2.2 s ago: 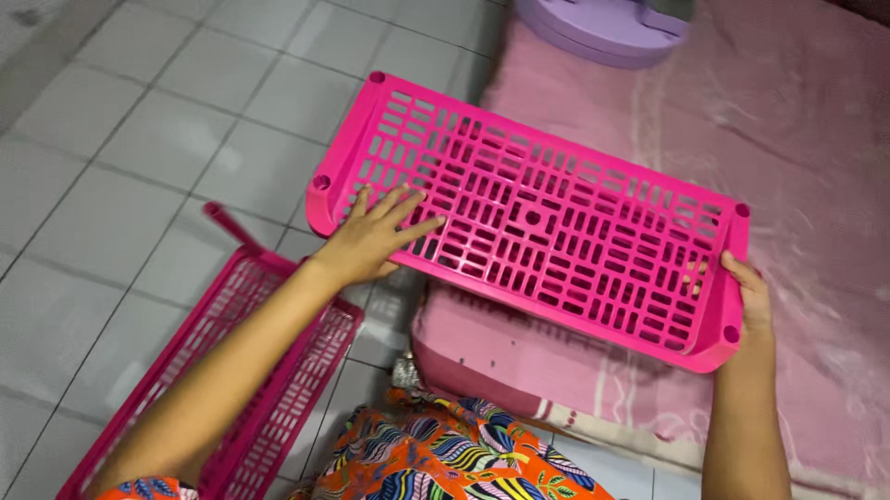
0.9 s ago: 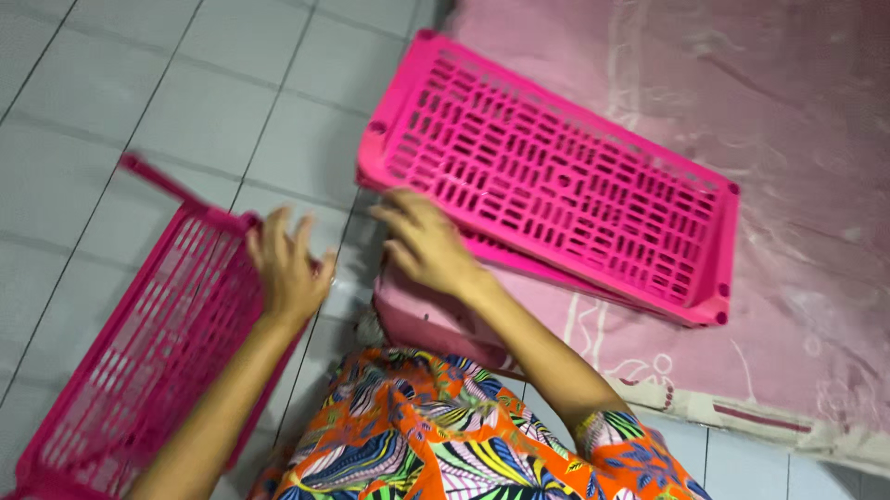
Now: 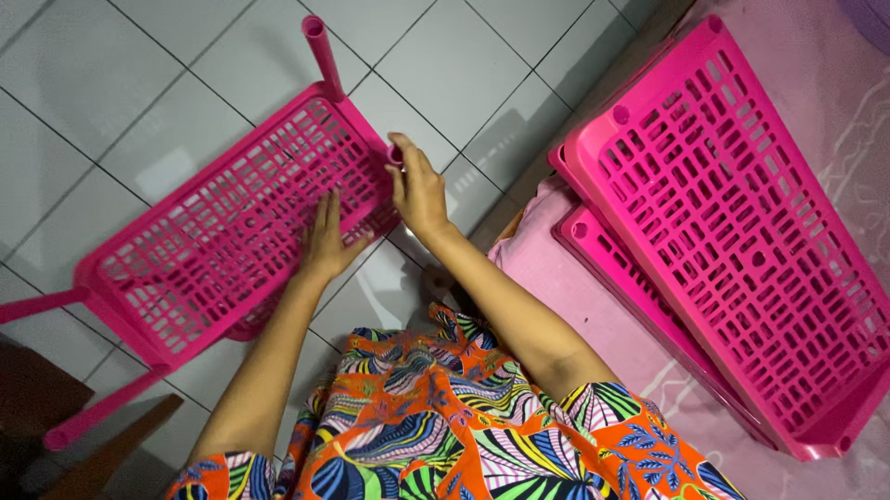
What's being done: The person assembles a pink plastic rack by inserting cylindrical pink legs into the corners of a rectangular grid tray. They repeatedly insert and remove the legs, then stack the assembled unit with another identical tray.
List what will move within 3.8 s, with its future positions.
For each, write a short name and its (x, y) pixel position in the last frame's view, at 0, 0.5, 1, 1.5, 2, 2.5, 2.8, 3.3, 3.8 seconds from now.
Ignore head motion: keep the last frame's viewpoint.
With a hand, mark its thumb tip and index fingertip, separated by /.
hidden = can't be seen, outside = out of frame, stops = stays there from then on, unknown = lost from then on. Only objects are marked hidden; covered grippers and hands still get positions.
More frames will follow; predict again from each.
pink two-tier rack: (243, 226) (171, 291) (131, 279) (117, 277) (131, 288) (160, 305) (161, 297) (158, 297) (146, 305)
pink cylindrical leg: (395, 157) (306, 264) (291, 259) (260, 301) (289, 299) (297, 336) (304, 333) (304, 328) (247, 364)
left hand: (370, 239)/(332, 191) (358, 255)/(354, 235) (339, 256)/(339, 246) (323, 291)/(317, 281) (340, 293)/(307, 270) (337, 318)/(318, 310) (338, 318)/(322, 307) (337, 319)/(322, 306) (341, 325)/(306, 306)
right hand: (390, 166)/(394, 134) (318, 267)/(308, 240) (300, 260)/(299, 245) (270, 307)/(279, 297) (292, 296)/(295, 293) (305, 335)/(307, 332) (315, 319)/(317, 319) (312, 317)/(312, 314) (286, 347)/(284, 335)

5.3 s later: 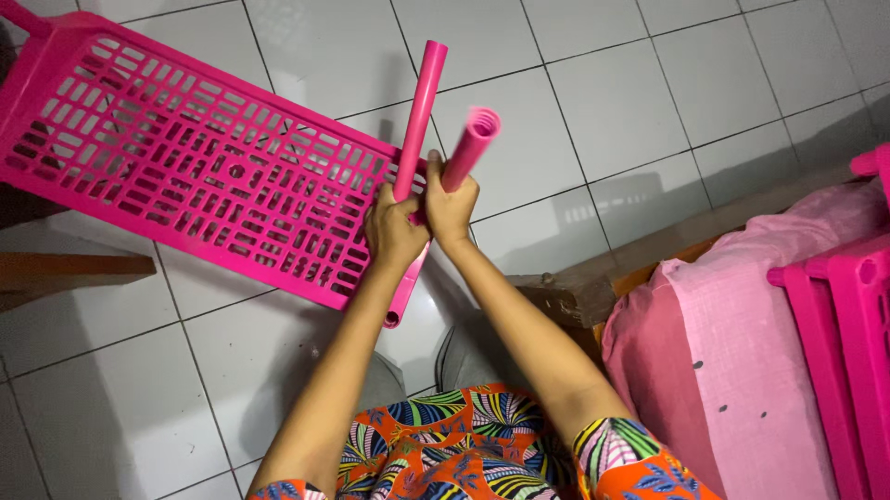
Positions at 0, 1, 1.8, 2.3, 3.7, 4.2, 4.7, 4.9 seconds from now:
pink two-tier rack: (229, 171) (235, 162) (355, 145) (392, 148) (413, 189) (428, 180) stops
pink cylindrical leg: (419, 122) (279, 230) (138, 301) (110, 226) (236, 317) (266, 295) stops
pink cylindrical leg: (467, 153) (286, 190) (112, 278) (69, 188) hidden (246, 254) (249, 265) (251, 265)
pink cylindrical leg: outside outside outside outside outside (290, 371) stops
left hand: (430, 216)/(425, 201) (336, 245)/(337, 253) (208, 292)/(200, 294) (203, 226)/(163, 206) (313, 321)/(299, 319) (308, 292)/(308, 281) (312, 301)/(310, 291) (314, 300)/(312, 292)
right hand: (427, 158)/(431, 186) (341, 321)/(355, 255) (485, 216)/(475, 190) (479, 226)/(497, 187) (382, 247)/(346, 213) (293, 316)/(296, 308) (294, 311)/(295, 309) (296, 302)/(305, 309)

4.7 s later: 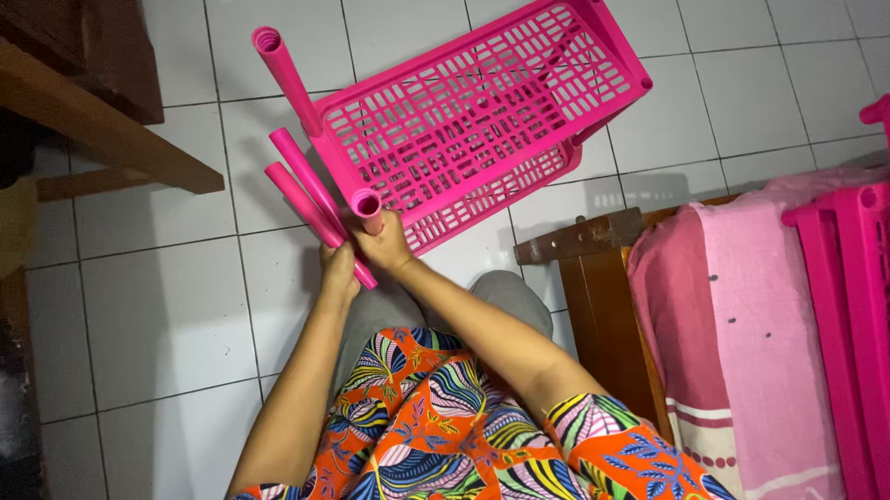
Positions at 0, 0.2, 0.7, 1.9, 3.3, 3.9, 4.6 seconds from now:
pink cylindrical leg: (317, 222) (317, 220) (319, 222) (232, 178) (257, 157) (272, 133) outside
pink cylindrical leg: (309, 181) (311, 182) (314, 182) (220, 150) (246, 122) (269, 82) outside
pink cylindrical leg: (369, 212) (369, 213) (366, 206) (247, 123) (261, 99) (269, 69) outside
pink cylindrical leg: (288, 81) (288, 81) (288, 81) (303, 89) (380, 56) (291, 110) outside
left hand: (355, 230)/(353, 222) (357, 230)/(355, 224) (358, 229)/(356, 221) (294, 177)/(290, 169) (320, 169)/(306, 165) (339, 174)/(332, 143) outside
right hand: (347, 220)/(347, 221) (349, 214)/(355, 224) (348, 214)/(354, 224) (292, 147)/(321, 94) (335, 103)/(340, 112) (364, 171)/(331, 126) outside

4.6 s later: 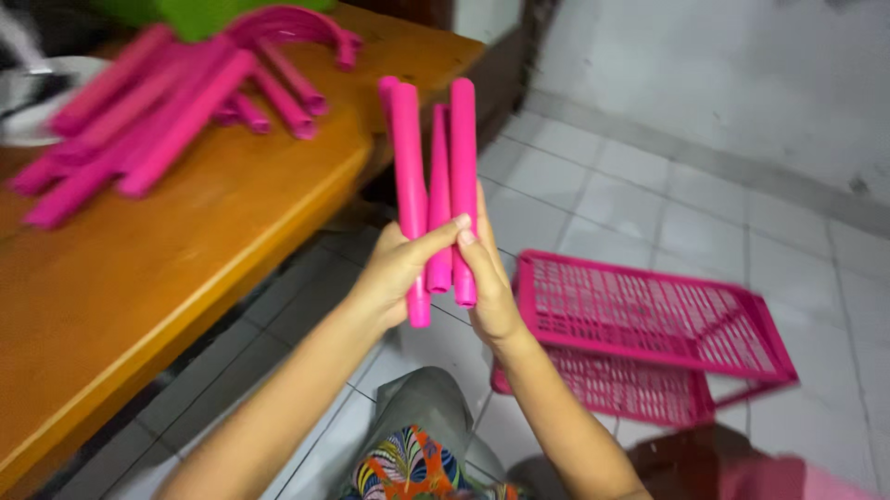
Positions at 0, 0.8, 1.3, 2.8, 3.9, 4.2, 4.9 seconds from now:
pink two-tier rack: (647, 331) (647, 331) (647, 331) (647, 331) (623, 303) (623, 310) (610, 314)
pink cylindrical leg: (412, 201) outside (32, 270) hidden hidden hidden hidden
pink cylindrical leg: (394, 153) outside outside hidden hidden hidden hidden
pink cylindrical leg: (439, 201) (15, 276) (48, 225) hidden hidden hidden hidden
pink cylindrical leg: (464, 192) (58, 217) (72, 218) hidden hidden hidden hidden
left hand: (459, 222)/(466, 216) (29, 227)/(40, 237) (18, 232)/outside (470, 346)/(462, 327) (492, 379)/(496, 362) (483, 389)/(493, 371) (487, 393)/(493, 381)
right hand: (465, 230)/(471, 177) (5, 251)/(38, 180) (3, 299)/(15, 217) (500, 345)/(511, 308) (514, 370)/(511, 346) (505, 371)/(509, 359) (500, 380)/(504, 373)

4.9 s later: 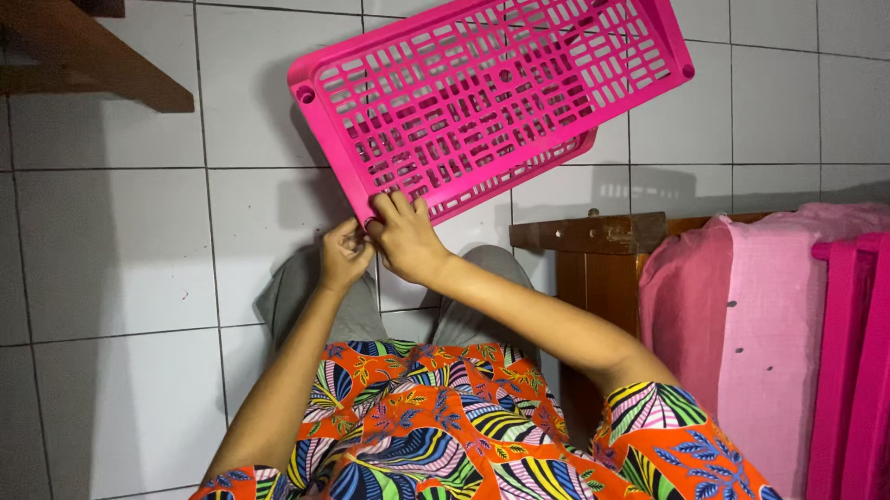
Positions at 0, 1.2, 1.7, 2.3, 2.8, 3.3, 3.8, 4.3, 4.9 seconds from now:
pink two-tier rack: (494, 94) (501, 93) (501, 92) (505, 90) (498, 96) (485, 91) (464, 87) (395, 84) (387, 72)
left hand: (372, 239)/(373, 222) (379, 238)/(377, 229) (327, 196)/(313, 165) (319, 138)/(310, 105) (306, 133)/(305, 114) (352, 223)/(337, 202) (340, 213)/(307, 188) (203, 130)/(144, 121) (262, 110)/(154, 112)
right hand: (373, 243)/(374, 231) (363, 252)/(375, 244) (359, 247)/(378, 238) (335, 176)/(306, 112) (309, 187)/(299, 113) (539, 151)/(607, 140) (494, 150)/(497, 139) (463, 197)/(474, 183) (548, 165)/(566, 160)

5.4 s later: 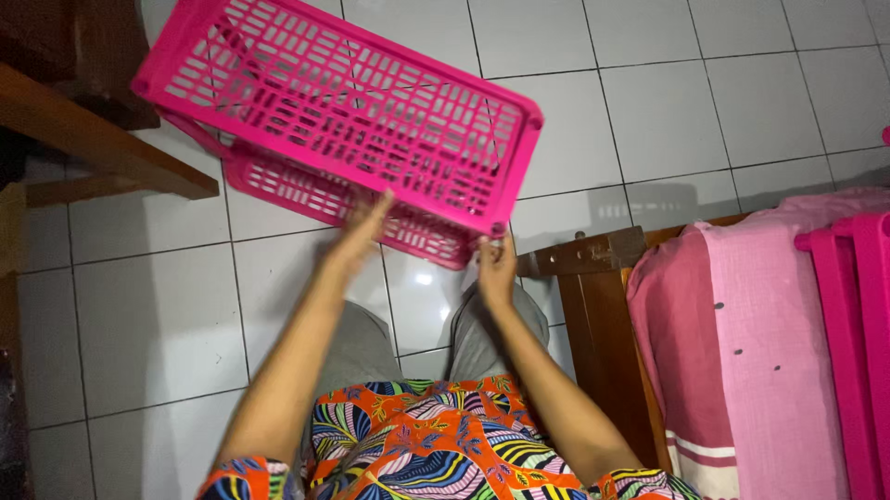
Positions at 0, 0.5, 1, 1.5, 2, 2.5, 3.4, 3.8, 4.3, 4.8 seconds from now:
pink two-tier rack: (350, 114) (312, 120) (317, 129) (310, 119) (310, 115) (313, 116) (341, 116) (338, 127) (329, 127) (325, 125)
left hand: (384, 193)/(380, 191) (431, 246)/(431, 248) (430, 254)/(430, 248) (418, 243)/(417, 236) (417, 238)/(417, 234) (421, 241)/(416, 234) (390, 243)/(378, 233) (458, 289)/(470, 232) (464, 250)/(488, 217) (463, 248)/(491, 213)
right hand: (481, 241)/(490, 226) (433, 268)/(433, 253) (461, 259)/(456, 238) (479, 191)/(498, 154) (477, 193)/(478, 169) (485, 193)/(489, 166) (474, 234)/(478, 209) (470, 255)/(465, 227) (458, 250)/(461, 216) (461, 247)/(463, 221)

